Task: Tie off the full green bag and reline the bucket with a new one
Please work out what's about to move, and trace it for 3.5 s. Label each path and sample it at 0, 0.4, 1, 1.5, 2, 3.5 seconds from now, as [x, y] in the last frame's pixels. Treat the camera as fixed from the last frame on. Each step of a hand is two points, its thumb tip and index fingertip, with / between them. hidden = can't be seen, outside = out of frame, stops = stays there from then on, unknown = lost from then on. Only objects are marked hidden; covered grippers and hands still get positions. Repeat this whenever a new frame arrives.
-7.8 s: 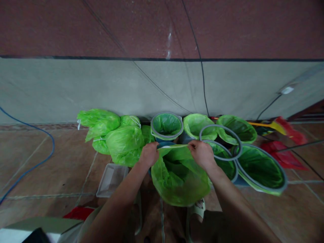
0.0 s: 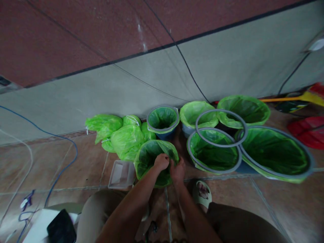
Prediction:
left hand: [168, 158]/[170, 161] [150, 136]/[151, 139] [150, 148]/[151, 142] [146, 146]/[146, 145] [143, 147]/[146, 147] [145, 137]/[147, 140]
right hand: [173, 159]/[179, 155] [169, 141]/[169, 140] [172, 149]/[172, 146] [161, 135]/[160, 135] [164, 143]/[163, 145] [172, 141]/[176, 141]

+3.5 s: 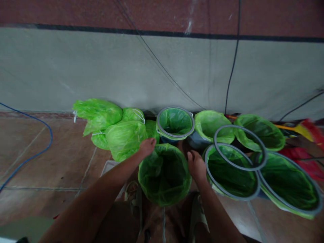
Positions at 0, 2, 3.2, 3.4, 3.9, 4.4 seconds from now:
left hand: [155, 141]/[156, 143] [160, 167]/[160, 171] [157, 155]/[153, 144] [151, 142]/[152, 145] [160, 152]/[160, 153] [159, 148]/[155, 140]
right hand: [188, 153]/[190, 151] [174, 152]/[173, 150] [176, 152]/[175, 152] [184, 160]/[188, 157] [171, 152]/[169, 150] [179, 161]/[182, 158]

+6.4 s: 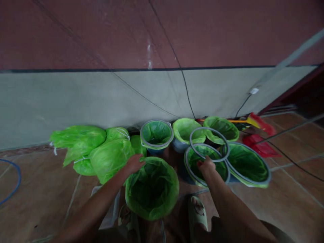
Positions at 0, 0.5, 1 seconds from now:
grey plastic rim ring: [209, 144] [187, 138] [153, 185]
left hand: [144, 163]/[144, 157] [137, 150]/[140, 153] [127, 173]/[129, 176]
right hand: [207, 154]/[202, 153] [198, 152]/[196, 154] unknown

